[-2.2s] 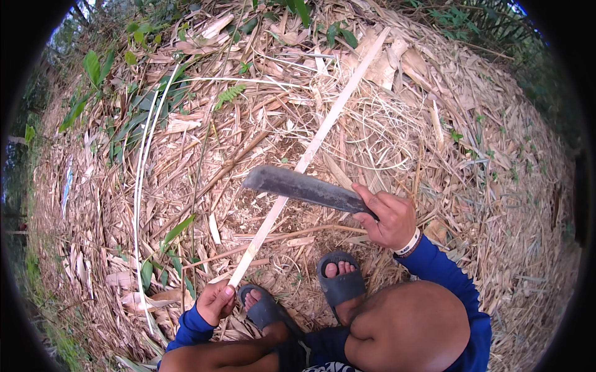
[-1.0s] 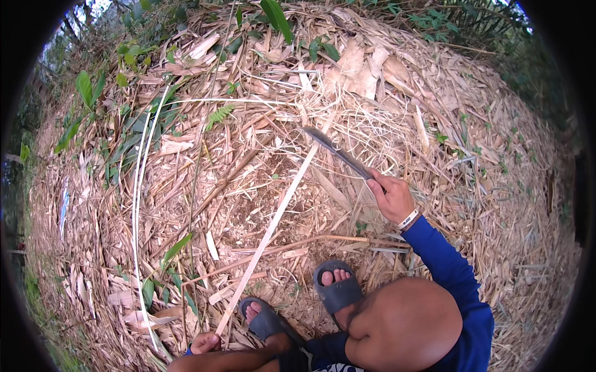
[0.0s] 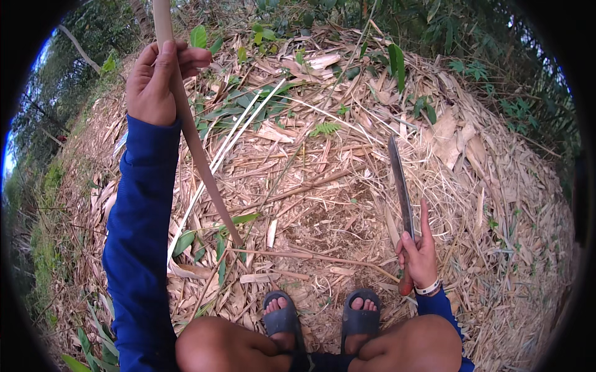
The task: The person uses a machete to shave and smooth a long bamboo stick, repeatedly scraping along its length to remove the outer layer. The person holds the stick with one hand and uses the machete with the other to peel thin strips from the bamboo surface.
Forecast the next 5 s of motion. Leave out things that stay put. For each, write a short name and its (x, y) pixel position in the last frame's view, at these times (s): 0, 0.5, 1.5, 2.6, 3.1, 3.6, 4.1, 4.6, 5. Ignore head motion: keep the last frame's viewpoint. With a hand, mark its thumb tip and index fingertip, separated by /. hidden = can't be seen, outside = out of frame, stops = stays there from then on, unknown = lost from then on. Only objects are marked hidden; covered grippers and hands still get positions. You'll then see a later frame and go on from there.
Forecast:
machete with reddish handle: (407, 214) (401, 197) (438, 193) (352, 247) (343, 255) (340, 253) (338, 249) (340, 238) (339, 245)
long flat bamboo strip: (189, 130) (325, 156) (409, 195) (370, 166) (370, 169) (373, 171) (375, 181) (385, 188) (388, 191)
left hand: (174, 55)/(193, 55) (282, 163)/(299, 159) (322, 239)/(325, 236) (314, 242)/(318, 236) (311, 243)/(313, 253) (316, 243)/(316, 254) (321, 245)/(321, 255) (332, 249)/(333, 257) (331, 255)/(331, 264)
right hand: (407, 233)/(425, 204) (405, 218)/(387, 206) (445, 202)/(426, 191) (368, 267)/(365, 244) (357, 275)/(356, 252) (358, 271)/(356, 248) (355, 271)/(353, 246) (356, 261)/(353, 238) (351, 264)/(350, 243)

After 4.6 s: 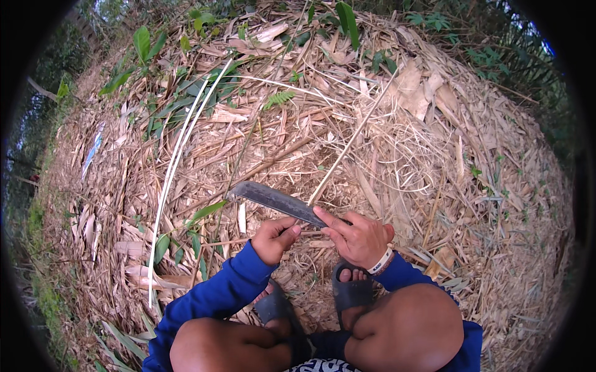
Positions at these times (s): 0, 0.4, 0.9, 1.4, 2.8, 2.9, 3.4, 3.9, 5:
machete with reddish handle: (305, 212) (306, 219) (327, 199) (334, 199) (374, 174) (416, 147) (403, 152) (440, 138) (308, 226)
long flat bamboo strip: (346, 149) (350, 151) (341, 157) (338, 154) (334, 166) (344, 176) (338, 183) (341, 188) (338, 122)
left hand: (300, 225)/(303, 234) (300, 231)/(302, 241) (291, 236)/(297, 224) (282, 243)/(285, 226) (248, 269)/(254, 253) (249, 273)/(256, 258) (241, 277)/(247, 261) (233, 278)/(242, 264) (273, 214)/(284, 221)
right hand: (328, 233)/(320, 209) (324, 238)/(316, 216) (343, 230)/(339, 207) (349, 231)/(345, 208) (399, 188)/(398, 166) (418, 175)/(419, 156) (424, 176)/(421, 159) (440, 162)/(439, 146) (336, 243)/(328, 219)

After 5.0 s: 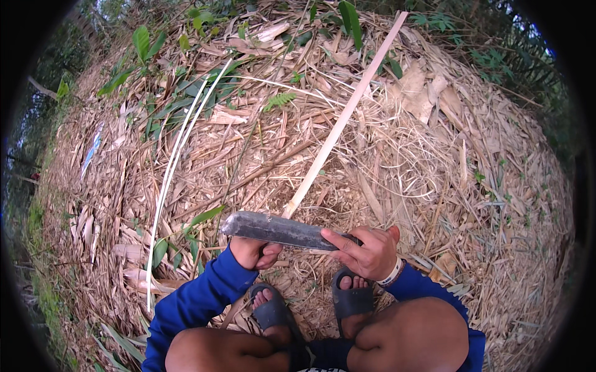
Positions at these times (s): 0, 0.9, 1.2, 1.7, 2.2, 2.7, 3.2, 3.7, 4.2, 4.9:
machete with reddish handle: (307, 236) (363, 179) (360, 183) (336, 215) (341, 218) (347, 212) (376, 184) (414, 155) (433, 145) (418, 180)
long flat bamboo strip: (339, 127) (349, 165) (348, 168) (339, 154) (341, 158) (340, 171) (336, 178) (321, 196) (320, 198) (330, 165)
left hand: (271, 223)/(283, 231) (267, 244)/(264, 265) (267, 245)/(263, 266) (262, 244)/(259, 265) (258, 253)/(254, 274) (251, 263)/(248, 283) (242, 273)/(239, 290) (232, 284)/(230, 299) (223, 290)/(220, 305) (239, 286)/(234, 301)
right hand: (336, 253)/(328, 229) (373, 221)/(372, 196) (365, 230)/(364, 205) (355, 247)/(352, 221) (366, 238)/(365, 211) (376, 223)/(376, 198) (393, 208)/(395, 184) (420, 183)/(423, 162) (436, 169)/(436, 156) (418, 185)/(409, 184)

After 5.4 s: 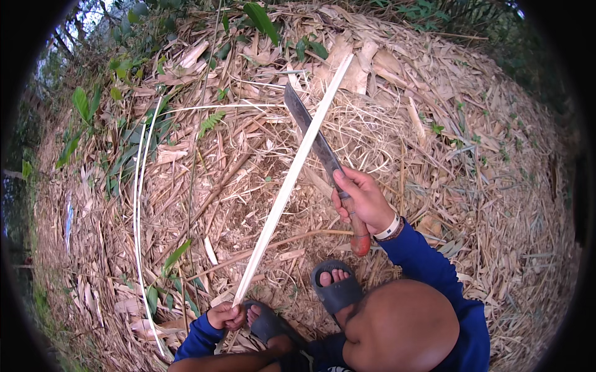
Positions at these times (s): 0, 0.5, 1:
machete with reddish handle: (332, 166) (294, 187) (266, 225)
long flat bamboo strip: (292, 177) (245, 163) (268, 162)
left hand: (232, 305)/(240, 321) (228, 253)/(238, 241) (234, 260)/(246, 245)
right hand: (338, 171)/(328, 180) (324, 220)/(318, 204) (299, 245)/(283, 224)

